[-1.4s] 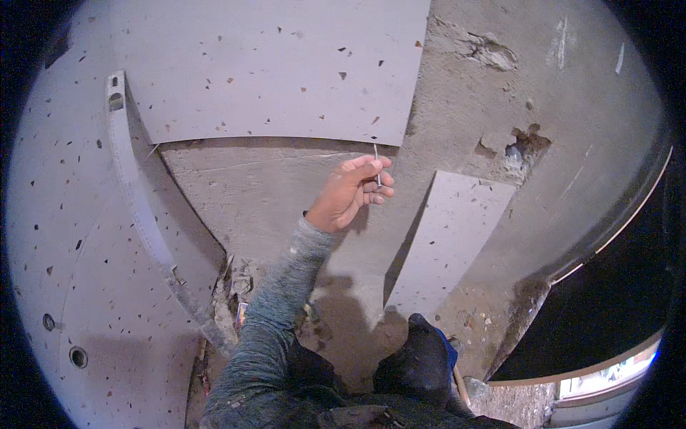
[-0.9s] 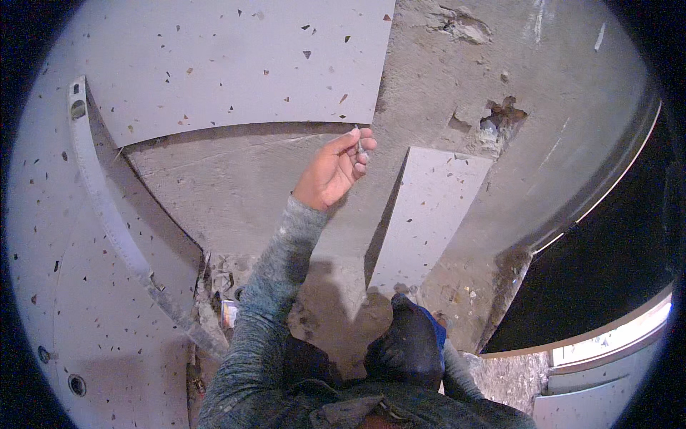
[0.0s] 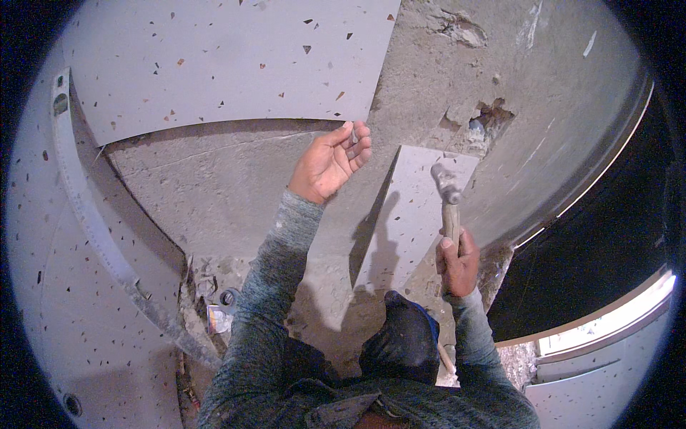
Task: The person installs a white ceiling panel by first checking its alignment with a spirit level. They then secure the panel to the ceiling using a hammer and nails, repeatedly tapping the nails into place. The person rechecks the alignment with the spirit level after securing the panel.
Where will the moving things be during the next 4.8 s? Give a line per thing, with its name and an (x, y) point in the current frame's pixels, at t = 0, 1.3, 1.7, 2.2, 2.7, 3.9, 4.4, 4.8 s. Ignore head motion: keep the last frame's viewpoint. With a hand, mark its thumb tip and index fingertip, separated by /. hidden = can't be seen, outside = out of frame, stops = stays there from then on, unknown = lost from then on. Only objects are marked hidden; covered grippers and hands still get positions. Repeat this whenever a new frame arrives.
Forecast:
hammer with wooden handle: (450, 214) (401, 224) (408, 224) (392, 182) (416, 206) (435, 242) (406, 197) (452, 235)
right hand: (444, 240)/(444, 239) (381, 231)/(393, 213) (385, 229)/(397, 210) (388, 211)/(399, 200) (389, 221)/(400, 208) (384, 230)/(395, 216) (391, 216)/(395, 208) (412, 241)/(407, 221)

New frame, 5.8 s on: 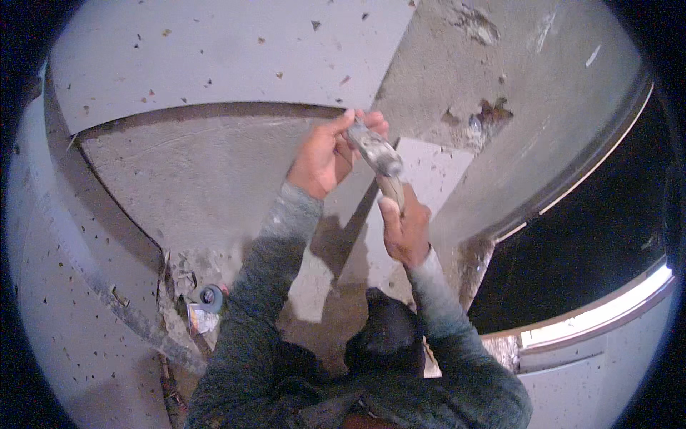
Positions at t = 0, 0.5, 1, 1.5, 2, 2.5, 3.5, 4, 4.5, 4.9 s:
hammer with wooden handle: (388, 178) (437, 215) (404, 185) (393, 175) (447, 220) (387, 174) (425, 215) (388, 169) (390, 194) (397, 207)
right hand: (375, 199)/(389, 187) (398, 217)/(396, 217) (391, 203)/(392, 196) (387, 199)/(391, 181) (399, 216)/(403, 203) (378, 196)/(386, 189) (392, 211)/(396, 202) (379, 185)/(388, 187) (383, 213)/(387, 211) (389, 222)/(391, 218)

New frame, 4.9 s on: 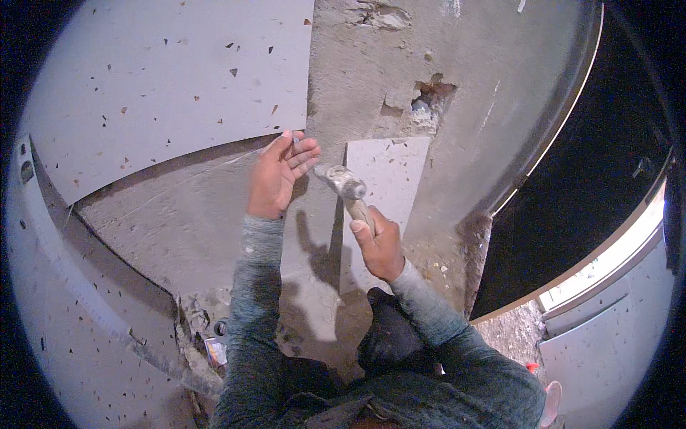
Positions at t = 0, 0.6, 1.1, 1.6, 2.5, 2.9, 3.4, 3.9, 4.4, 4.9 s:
hammer with wooden handle: (357, 208) (405, 221) (423, 267) (421, 302) (423, 293) (422, 291) hidden hidden hidden hidden
long aluminium spirit level: (134, 339) (134, 339) (134, 339) (134, 339) (134, 339) (134, 339) (134, 339) (134, 327) (81, 245) hidden
left hand: (285, 134)/(299, 137) (281, 133)/(294, 138) (278, 140)/(288, 146) (280, 138)/(283, 147) (212, 135)/(210, 132) (208, 155)/(191, 140) (129, 261)/(91, 279) (139, 317)/(109, 326) (67, 168)/(36, 259) unknown
right hand: (351, 224)/(356, 220) (402, 237)/(400, 239) (422, 274)/(423, 275) (420, 313)/(429, 311) (425, 303)/(433, 300) (415, 294)/(418, 288) (414, 304)/(420, 300) (375, 266)/(381, 258) (455, 218)/(451, 206) outside

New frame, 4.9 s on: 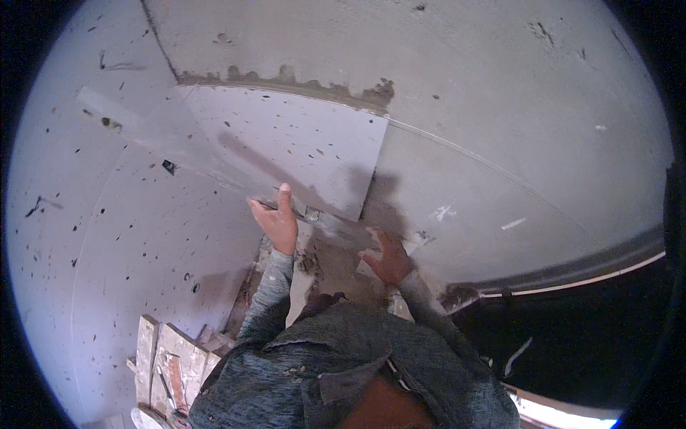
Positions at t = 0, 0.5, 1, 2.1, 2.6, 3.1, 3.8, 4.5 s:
long aluminium spirit level: (310, 216) (344, 207) (463, 175) (498, 172) (476, 144) (430, 121) (414, 114) (414, 113)
left hand: (286, 188)/(263, 192) (299, 168)/(302, 164) (344, 113)/(333, 95) (413, 149)/(406, 131) (267, 94)/(243, 81) (246, 89)/(230, 63) (244, 86)/(236, 64) (240, 87)/(233, 65)
right hand: (364, 255)/(372, 229) (380, 242)/(390, 224) (465, 219)/(479, 208) (497, 215)/(515, 206) (510, 185)/(523, 166) (491, 158)/(502, 139) (473, 147)/(485, 134) (471, 147)/(480, 132)

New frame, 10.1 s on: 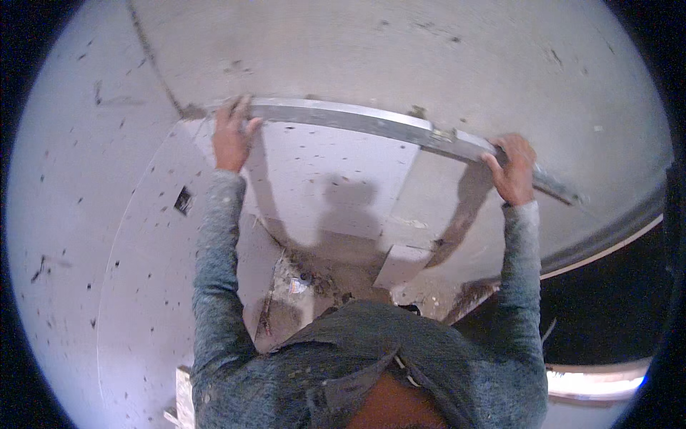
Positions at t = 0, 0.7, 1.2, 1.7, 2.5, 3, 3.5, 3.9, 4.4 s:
long aluminium spirit level: (442, 137) (491, 165) (489, 177) (492, 184) stops
left hand: (257, 120)/(247, 97) (207, 127)/(203, 119) (203, 124)/(204, 114) (209, 120)/(204, 117) (206, 121)/(203, 120) (203, 122)/(202, 116) (202, 122)/(200, 118) (208, 121)/(203, 115) (207, 118)/(201, 119)
right hand: (487, 157)/(495, 141) (515, 196)/(522, 187) (506, 209)/(515, 202) (505, 216)/(514, 207) (498, 218)/(507, 210) stops

